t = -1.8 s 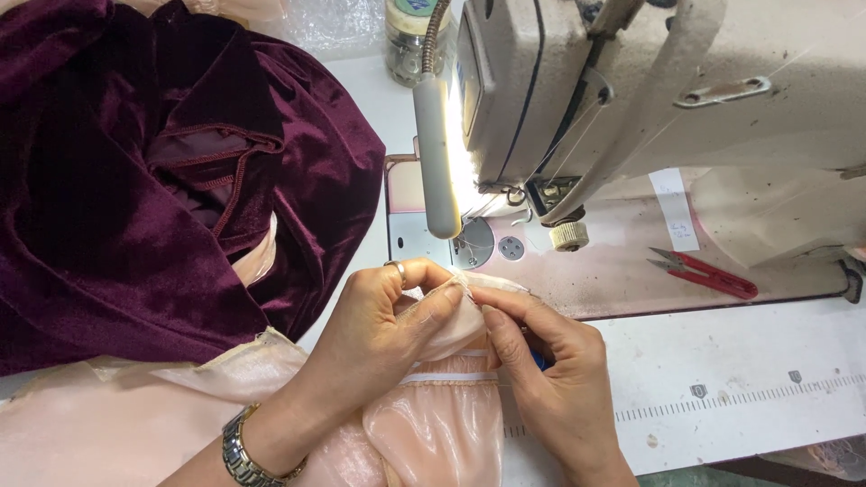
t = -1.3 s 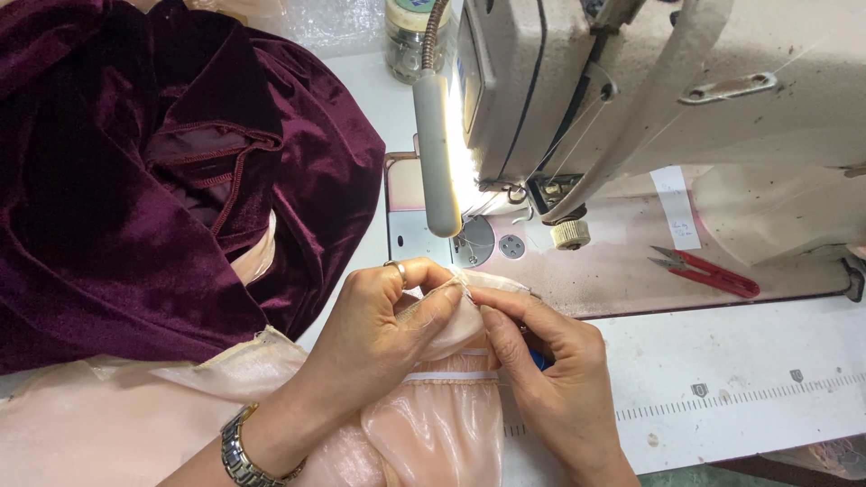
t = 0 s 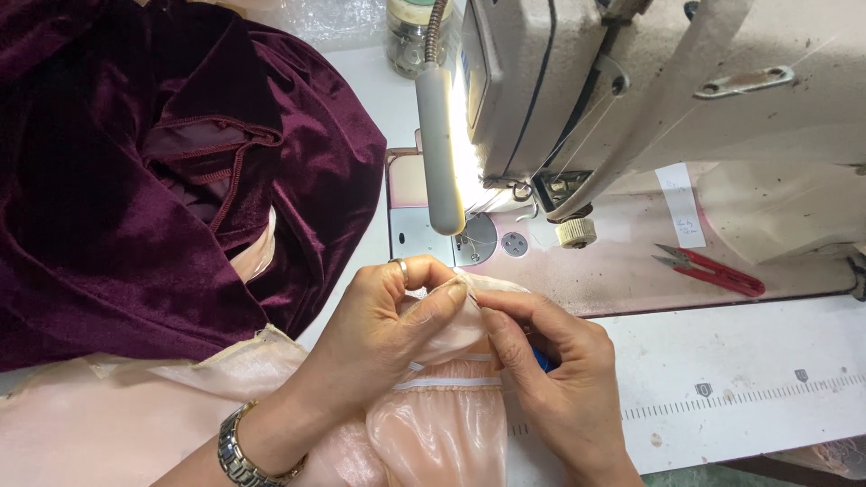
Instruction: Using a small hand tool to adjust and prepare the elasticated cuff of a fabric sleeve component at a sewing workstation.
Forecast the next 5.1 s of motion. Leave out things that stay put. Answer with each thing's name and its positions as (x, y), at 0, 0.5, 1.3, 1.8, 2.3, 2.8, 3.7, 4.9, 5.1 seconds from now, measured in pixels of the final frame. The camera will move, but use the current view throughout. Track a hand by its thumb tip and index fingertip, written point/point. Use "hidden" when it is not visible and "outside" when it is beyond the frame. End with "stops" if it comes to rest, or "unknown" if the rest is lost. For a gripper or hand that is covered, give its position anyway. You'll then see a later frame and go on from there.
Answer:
blue-handled seam ripper: (541, 358) (540, 358) (537, 356) (541, 360) (534, 330) (539, 358) stops
right hand: (491, 319)/(470, 300) (491, 319)/(469, 302) (487, 321)/(472, 303) (496, 316)/(484, 307) (489, 313)/(487, 312) (495, 315)/(470, 295) stops

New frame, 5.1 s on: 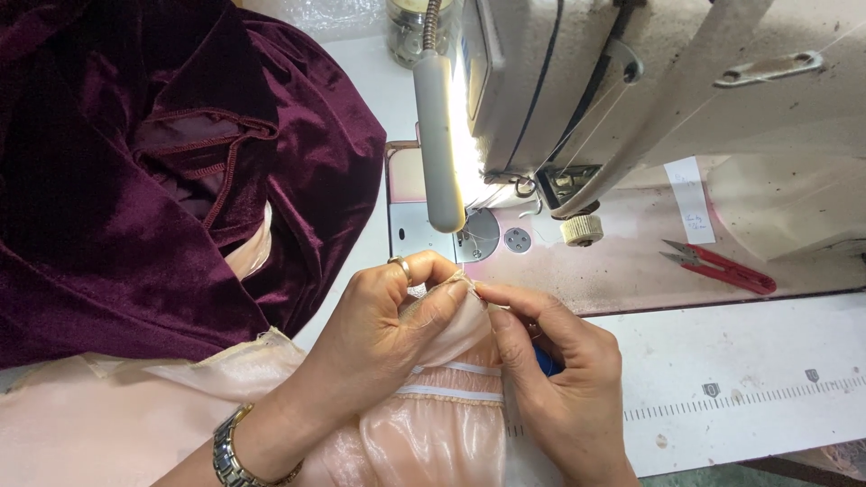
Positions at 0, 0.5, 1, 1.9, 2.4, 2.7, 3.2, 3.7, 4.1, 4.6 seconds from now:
peach satin sleeve with elastic cuff: (438, 410) (440, 409) (442, 408) (445, 409) (445, 409) (444, 409) (446, 411) (449, 414) (449, 427) (447, 433)
blue-handled seam ripper: (544, 358) (545, 360) (545, 359) (548, 362) (548, 362) (545, 358) (572, 363) (537, 340) (535, 344) (535, 351)
left hand: (463, 284)/(455, 314) (460, 285)/(464, 311) (460, 288)/(460, 312) (464, 290)/(470, 312) (465, 294)/(469, 311) (463, 291)/(468, 315) (469, 289)/(470, 311) (483, 312)/(490, 284) (480, 310)/(466, 286) (471, 315)/(464, 321)
right hand: (497, 316)/(477, 292) (498, 316)/(478, 293) (497, 317)/(478, 293) (500, 319)/(479, 298) (498, 321)/(478, 299) (497, 321)/(478, 298) (532, 309)/(524, 292) (492, 320)/(484, 289) (488, 319)/(482, 301) (486, 327)/(476, 318)

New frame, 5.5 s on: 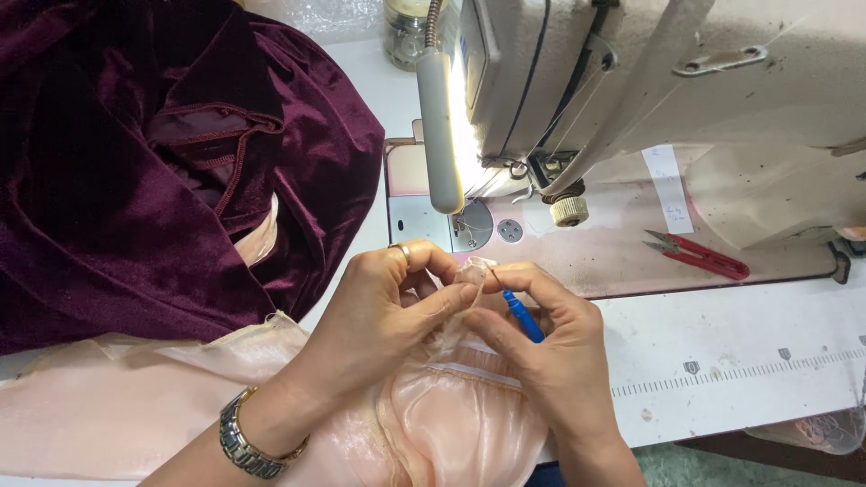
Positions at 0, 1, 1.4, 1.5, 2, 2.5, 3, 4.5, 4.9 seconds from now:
peach satin sleeve with elastic cuff: (447, 400) (447, 392) (453, 391) (453, 391) (449, 378) stops
blue-handled seam ripper: (522, 315) (520, 303) (531, 306) (531, 305) (531, 350) (530, 335) stops
left hand: (478, 290)/(461, 300) (471, 281)/(459, 290) (468, 279)/(471, 296) (477, 289)/(472, 298) (458, 263)/(444, 281) (456, 261)/(457, 280) (457, 263)/(461, 276) (457, 263)/(457, 280) (467, 276)/(466, 287)
right hand: (469, 307)/(475, 293) (486, 290)/(483, 294) (492, 287)/(493, 293) (491, 287)/(494, 294) (495, 307)/(463, 280) (484, 297)/(459, 263) (482, 295)/(459, 261) (480, 302)/(464, 273) (483, 296)/(468, 278)

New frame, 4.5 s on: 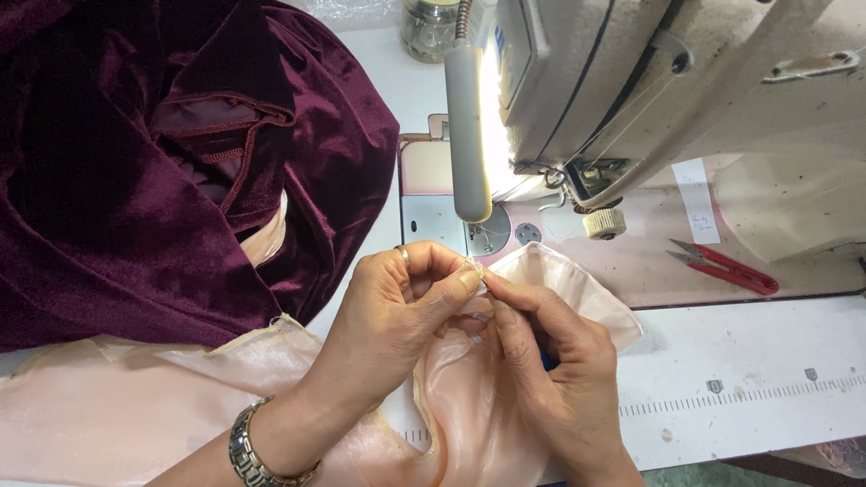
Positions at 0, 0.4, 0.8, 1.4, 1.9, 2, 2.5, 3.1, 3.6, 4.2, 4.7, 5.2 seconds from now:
blue-handled seam ripper: (545, 356) (548, 356) (556, 358) (557, 336) (558, 320) (560, 321) (558, 320) (557, 337) (557, 353) stops
left hand: (479, 274)/(478, 291) (489, 288)/(486, 299) (483, 275)/(484, 290) (480, 274)/(477, 285) (482, 271)/(482, 269) (493, 278)/(468, 263) (485, 277)/(472, 279) (484, 276)/(476, 289) (480, 272)/(483, 289) (483, 276)/(483, 294) stops
right hand: (500, 314)/(484, 282) (505, 309)/(488, 288) (511, 309)/(490, 275) (543, 313)/(527, 270) (515, 291)/(516, 295) (515, 291)/(519, 303) (521, 293)/(519, 308) (533, 299)/(516, 277) (511, 301)/(493, 281) (509, 302)/(490, 283) stops

